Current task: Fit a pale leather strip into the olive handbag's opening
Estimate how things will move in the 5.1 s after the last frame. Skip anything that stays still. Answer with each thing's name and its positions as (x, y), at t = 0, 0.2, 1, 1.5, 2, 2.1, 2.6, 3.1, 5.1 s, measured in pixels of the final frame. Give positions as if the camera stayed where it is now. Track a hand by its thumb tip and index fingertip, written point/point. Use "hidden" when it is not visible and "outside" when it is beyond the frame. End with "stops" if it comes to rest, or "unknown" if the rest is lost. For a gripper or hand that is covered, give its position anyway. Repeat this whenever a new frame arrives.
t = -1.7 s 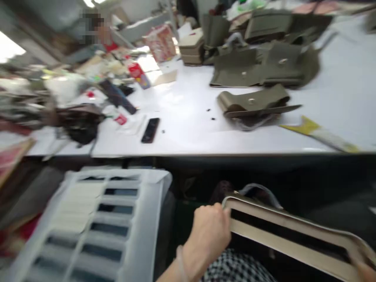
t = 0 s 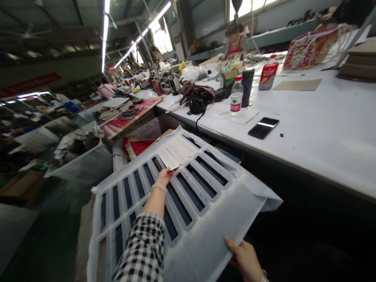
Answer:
pale leather strip with olive flap: (161, 161) (160, 162) (154, 154) (130, 133) (277, 171) outside hidden hidden hidden
translucent slotted plastic lid: (179, 205) (173, 206) (172, 201) (171, 198) (220, 175) stops
right hand: (224, 236)/(223, 238) (222, 235)/(223, 237) (216, 232)/(216, 234) (214, 230)/(213, 233) outside/(354, 198) outside unknown

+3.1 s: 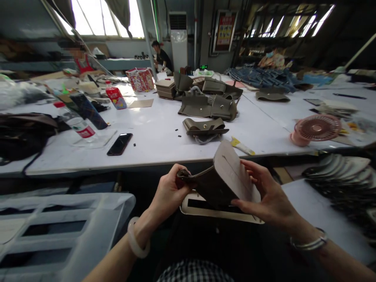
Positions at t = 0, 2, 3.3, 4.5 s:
olive handbag: (219, 222) hidden (224, 207) (224, 201)
pale leather strip with olive flap: (230, 179) (224, 206) (226, 209) (228, 206)
right hand: (234, 198)/(242, 162) (213, 210)/(207, 204) (207, 214)/(194, 205) (209, 214)/(197, 203)

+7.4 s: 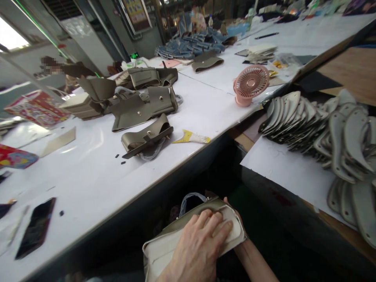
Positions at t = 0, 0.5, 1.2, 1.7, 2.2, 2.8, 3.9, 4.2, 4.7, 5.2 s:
olive handbag: (189, 229) (186, 231) (193, 247) (190, 252) (188, 249) (186, 243) (193, 244) (195, 244) (198, 243) (198, 238)
left hand: (219, 249)/(234, 228) (218, 239)/(229, 232) (213, 215)/(216, 205) (192, 231)/(195, 211) (193, 230)/(209, 206) (222, 207)/(234, 211) (221, 214)/(232, 213) (221, 213)/(234, 214) (221, 215)/(236, 217) (219, 215)/(235, 216)
right hand: (225, 196)/(211, 212) (233, 204)/(226, 209) (228, 216)/(228, 206) (214, 215)/(203, 211) (217, 196)/(216, 195) (231, 216)/(227, 208) (233, 221)/(226, 213) (235, 220)/(227, 214) (236, 223)/(232, 230) (233, 220)/(233, 237)

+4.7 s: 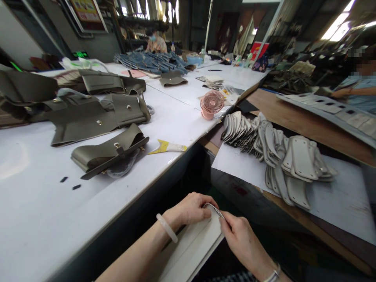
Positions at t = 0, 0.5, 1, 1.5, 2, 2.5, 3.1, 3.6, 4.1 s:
olive handbag: (191, 249) (191, 243) (192, 243) (191, 242) (189, 246) (189, 244) (190, 248) (186, 252) (179, 260)
pale leather strip with olive flap: (193, 248) (192, 244) (193, 243) (192, 243) (190, 246) (190, 243) (191, 247) (189, 252) (180, 263)
left hand: (208, 213)/(219, 210) (206, 213)/(217, 210) (204, 213)/(214, 208) (207, 212)/(213, 206) (206, 211)/(214, 205) (206, 212)/(213, 208) (206, 213)/(213, 209) (206, 210)/(212, 204) (177, 234)/(181, 209)
right hand: (220, 215)/(217, 223) (218, 212)/(219, 228) (220, 216)/(212, 213) (212, 206)/(221, 216) (215, 204)/(220, 216) (215, 202)/(223, 217) (210, 209)/(215, 220) (207, 209)/(207, 215) (209, 211)/(202, 200)

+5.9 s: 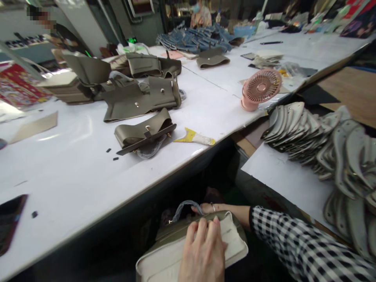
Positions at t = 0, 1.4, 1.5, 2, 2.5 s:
olive handbag: (185, 233) (192, 245) (192, 247) (187, 261) (190, 262)
pale leather strip with olive flap: (191, 252) (197, 253) (196, 256) (187, 264) (191, 260)
left hand: (218, 237)/(218, 218) (153, 217)/(164, 218) (145, 229)/(157, 222) (166, 251)/(174, 236) (165, 252)/(174, 243)
right hand: (191, 201)/(194, 206) (172, 213)/(185, 222) (172, 213)/(183, 221) (176, 237)/(180, 243) (174, 212)/(181, 221)

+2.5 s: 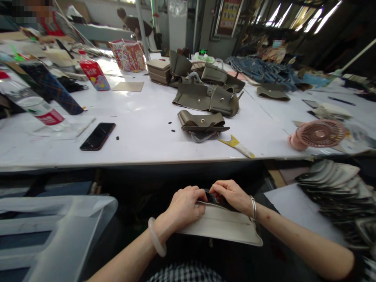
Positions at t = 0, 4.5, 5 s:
olive handbag: (214, 223) (208, 212) (208, 216)
pale leather strip with olive flap: (216, 223) (207, 219) (207, 221)
left hand: (200, 206)/(206, 205) (243, 235)/(238, 239) (243, 233)/(241, 238)

